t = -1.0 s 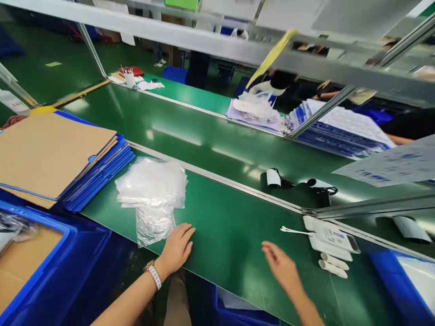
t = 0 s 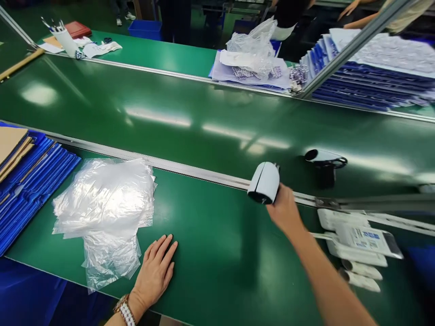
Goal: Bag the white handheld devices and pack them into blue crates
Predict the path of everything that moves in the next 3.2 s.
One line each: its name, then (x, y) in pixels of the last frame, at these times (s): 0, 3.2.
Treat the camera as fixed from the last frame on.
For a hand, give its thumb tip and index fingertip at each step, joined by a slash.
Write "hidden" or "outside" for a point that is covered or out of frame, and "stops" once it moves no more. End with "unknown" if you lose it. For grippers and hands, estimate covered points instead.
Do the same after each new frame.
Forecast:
left hand: (169, 258)/(178, 242) (183, 262)/(191, 241)

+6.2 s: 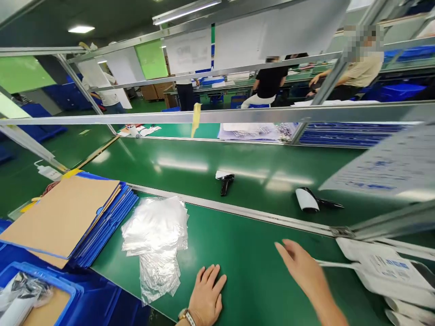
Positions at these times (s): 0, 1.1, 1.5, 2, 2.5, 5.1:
white and black handheld device: (225, 179) (216, 228) (212, 227) (205, 226) (198, 224) hidden
clear plastic bag: hidden (163, 227) (167, 227) (161, 223) (160, 227) outside
left hand: (222, 296)/(227, 277) (174, 236)/(174, 239) (177, 240)/(175, 244) (170, 236)/(173, 237) (164, 235)/(165, 237) outside
right hand: (273, 239)/(277, 238) (208, 236)/(211, 231) unknown

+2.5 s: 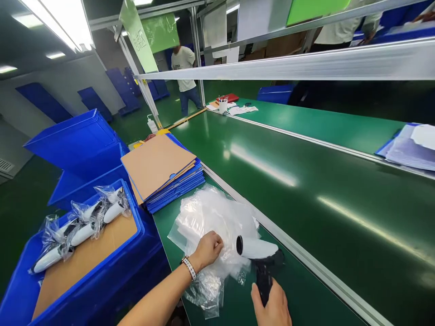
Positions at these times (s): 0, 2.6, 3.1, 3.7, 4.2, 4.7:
white and black handheld device: (260, 254) hidden (101, 209) (118, 210) (121, 214) (121, 214)
white and black handheld device: hidden hidden hidden hidden (322, 227) (302, 214)
clear plastic bag: (224, 240) (99, 223) (102, 219) (119, 216) (124, 221) (124, 221)
left hand: (219, 243)/(220, 246) (115, 258)/(117, 266) (118, 223)/(124, 214) (129, 227)/(134, 219) (154, 237)/(158, 230) (239, 305)/(248, 311)

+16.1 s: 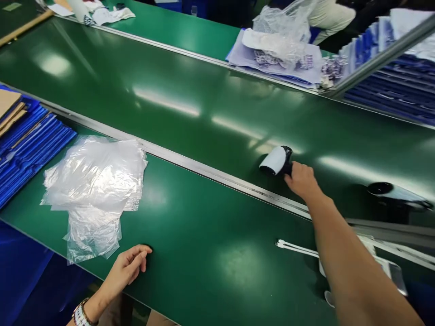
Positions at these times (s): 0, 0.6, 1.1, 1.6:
white and black handheld device: (277, 161) outside hidden hidden
left hand: (145, 249)/(150, 252) outside unknown
right hand: (283, 173)/(286, 164) outside outside unknown

